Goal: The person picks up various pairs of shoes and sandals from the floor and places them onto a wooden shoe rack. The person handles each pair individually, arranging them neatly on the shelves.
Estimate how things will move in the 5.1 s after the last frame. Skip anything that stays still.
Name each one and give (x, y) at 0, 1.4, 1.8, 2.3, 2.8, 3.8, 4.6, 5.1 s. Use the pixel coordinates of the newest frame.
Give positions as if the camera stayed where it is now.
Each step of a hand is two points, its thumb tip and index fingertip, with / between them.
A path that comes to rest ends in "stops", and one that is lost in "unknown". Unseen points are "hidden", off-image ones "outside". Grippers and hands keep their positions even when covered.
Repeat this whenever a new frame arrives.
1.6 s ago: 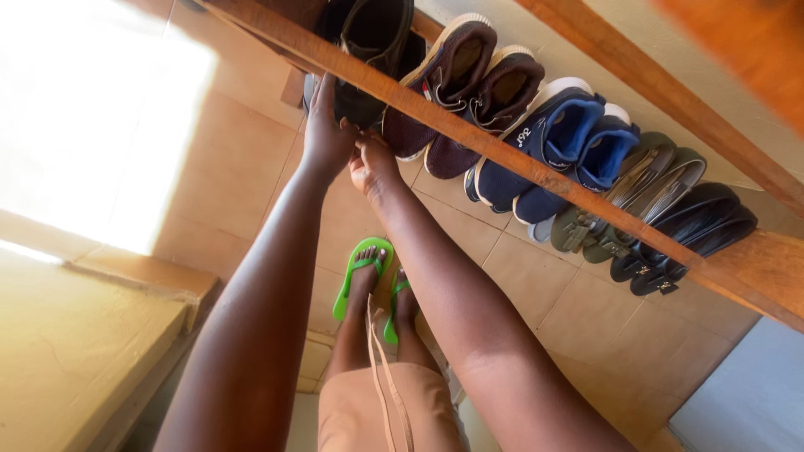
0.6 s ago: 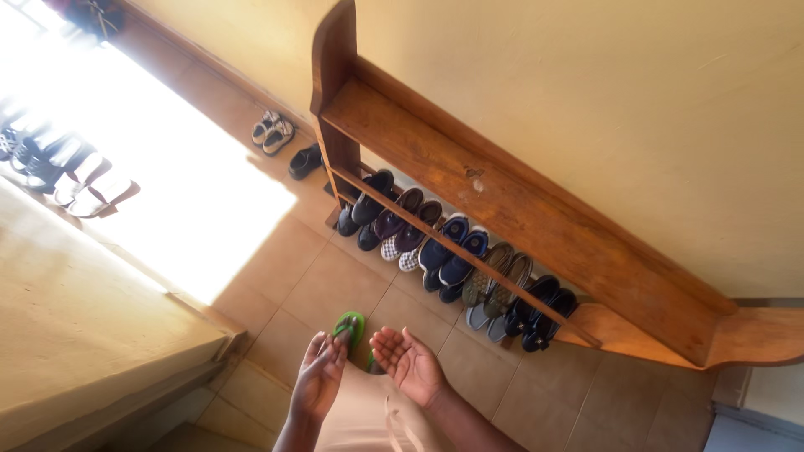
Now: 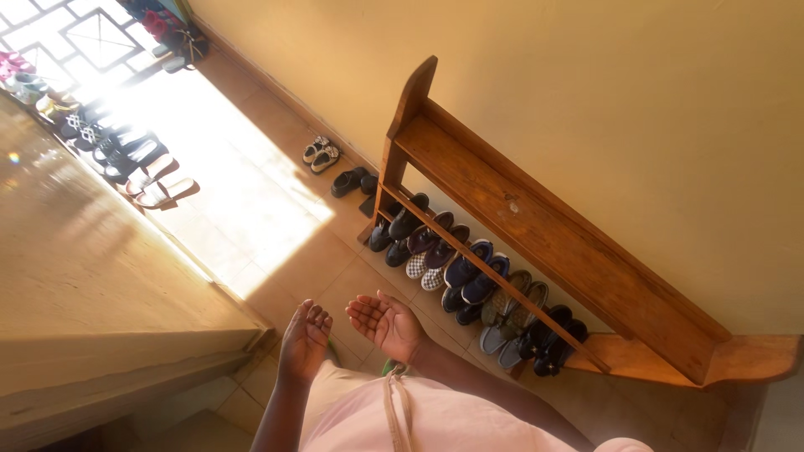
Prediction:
black leather shoe: (348, 182) (348, 182) (348, 182) (348, 182) (348, 182) (352, 180) (322, 188) (314, 178)
left hand: (303, 306)/(313, 300) (194, 100)/(216, 97) (205, 46)/(225, 52) (273, 79)/(284, 87) (293, 105)/(298, 115) (322, 164)/(319, 169) (319, 182)/(319, 189) (296, 168)/(311, 163)
right hand: (381, 293)/(362, 300) (272, 86)/(256, 92) (278, 80)/(265, 78) (291, 86)/(281, 82) (314, 127)/(312, 126) (329, 177)/(343, 186) (313, 194)/(331, 197) (306, 179)/(318, 185)

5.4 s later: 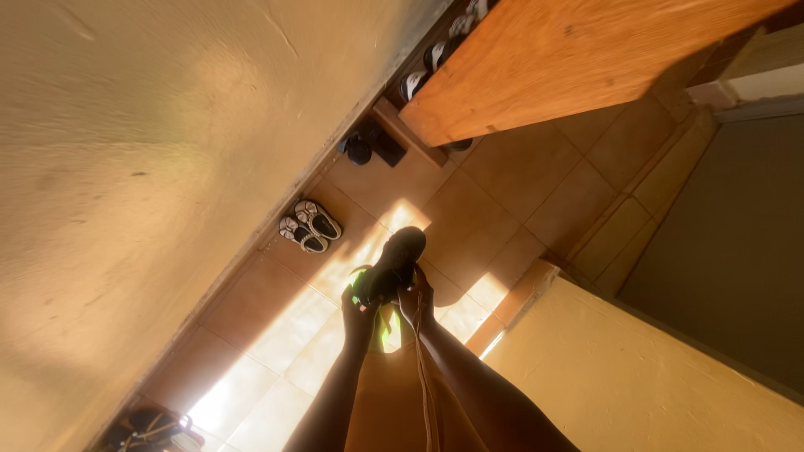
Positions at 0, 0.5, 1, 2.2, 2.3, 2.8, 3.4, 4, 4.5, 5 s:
black leather shoe: (393, 265) (428, 350) (569, 370) (702, 157) (696, 150) (665, 150) (521, 133) (492, 120) (491, 114) (486, 119)
left hand: (379, 298)/(353, 280) (391, 382)/(381, 357) (564, 368)/(550, 343) (700, 131)/(636, 90) (694, 128)/(631, 93) (660, 145)/(606, 150) (550, 144)/(520, 141) (533, 133)/(500, 132) (526, 130)/(501, 128) (515, 124)/(486, 142)
right hand: (401, 285)/(411, 262) (443, 397)/(506, 345) (619, 411)/(660, 349) (801, 178)/(712, 145) (780, 159)/(706, 134) (713, 124)/(672, 138) (541, 133)/(529, 144) (510, 118)/(512, 123) (510, 113)/(500, 102) (496, 101)/(494, 80)

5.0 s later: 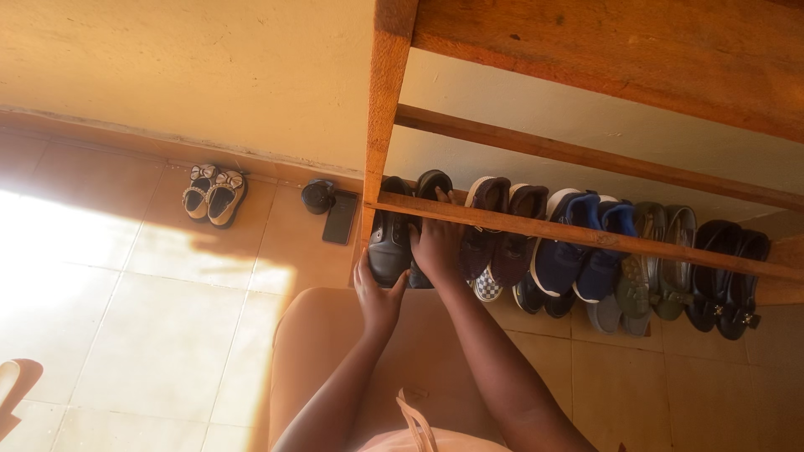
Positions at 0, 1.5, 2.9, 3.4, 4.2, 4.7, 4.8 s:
black leather shoe: (431, 220) (443, 234) (443, 234) (443, 234) (443, 234) hidden hidden
black leather shoe: (389, 235) (398, 216) (391, 238) (391, 238) (391, 238) (391, 238) hidden
left hand: (407, 272)/(366, 249) (420, 250)/(370, 235) (368, 332)/(390, 314) outside/(421, 409) unknown
right hand: (410, 228)/(423, 203) (429, 223)/(435, 209) (450, 306)/(440, 298) (726, 420)/(559, 438) unknown

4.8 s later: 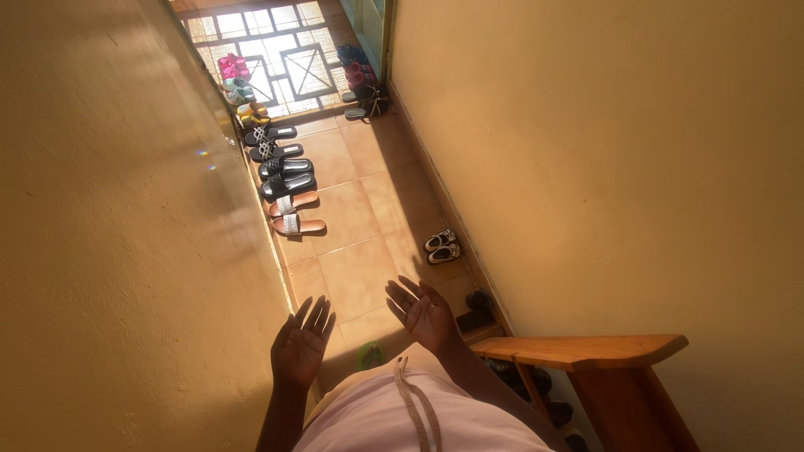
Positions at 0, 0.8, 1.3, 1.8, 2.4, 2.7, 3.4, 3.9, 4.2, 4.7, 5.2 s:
black quilted slide sandal: (285, 168) (285, 168) (285, 168) (285, 168) (285, 168) (285, 168) (285, 166) (289, 164) (299, 132) (288, 60) (285, 46)
left hand: (290, 316)/(311, 299) (321, 170)/(341, 161) (290, 105)/(310, 101) (272, 78)/(288, 74) (280, 68)/(289, 71) (277, 89)/(273, 97) (278, 156)/(264, 166) (283, 156)/(274, 160) (288, 126)/(283, 132) (261, 54)/(256, 59) (264, 57)/(259, 65)
right hand: (423, 282)/(401, 278) (408, 149)/(391, 149) (381, 74)/(369, 74) (349, 48)/(338, 54) (293, 23)/(287, 34) (283, 55)/(280, 66) (303, 154)/(309, 159) (309, 153)/(316, 156) (318, 118)/(319, 117) (312, 40)/(312, 42) outside/(292, 6)

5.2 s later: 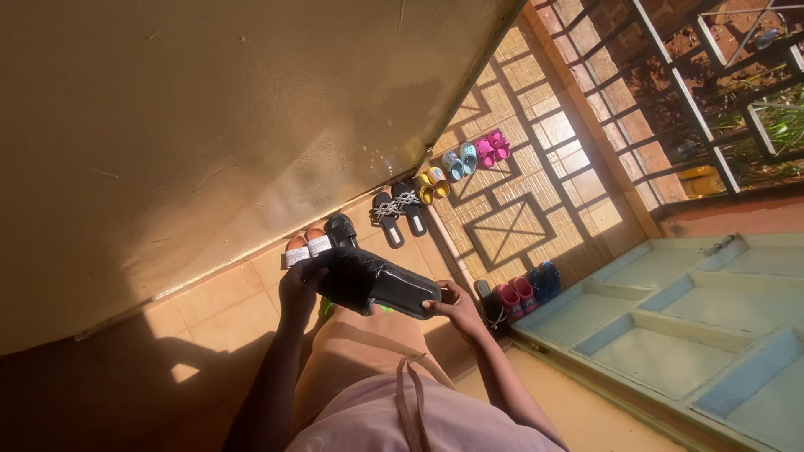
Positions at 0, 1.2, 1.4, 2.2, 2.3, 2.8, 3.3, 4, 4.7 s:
black quilted slide sandal: (373, 284) outside outside outside outside outside outside outside outside
left hand: (324, 273)/(319, 263) outside outside outside outside outside outside outside outside
right hand: (427, 305)/(428, 290) (143, 441)/(145, 425) (100, 441)/(106, 423) outside outside outside outside outside outside

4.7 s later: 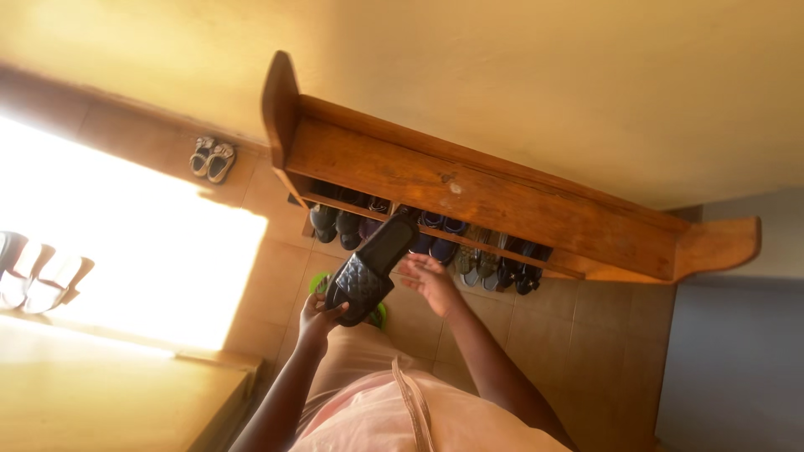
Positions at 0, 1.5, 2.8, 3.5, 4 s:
black quilted slide sandal: (373, 266) (319, 203) stops
left hand: (345, 305)/(331, 299) (317, 222)/(310, 220) (261, 338)/(266, 339) (158, 390)/(176, 360) (11, 387)/(32, 355)
right hand: (412, 263)/(410, 256) (331, 202)/(340, 186) (373, 275)/(367, 280) (292, 282)/(274, 288) (148, 263)/(133, 273)

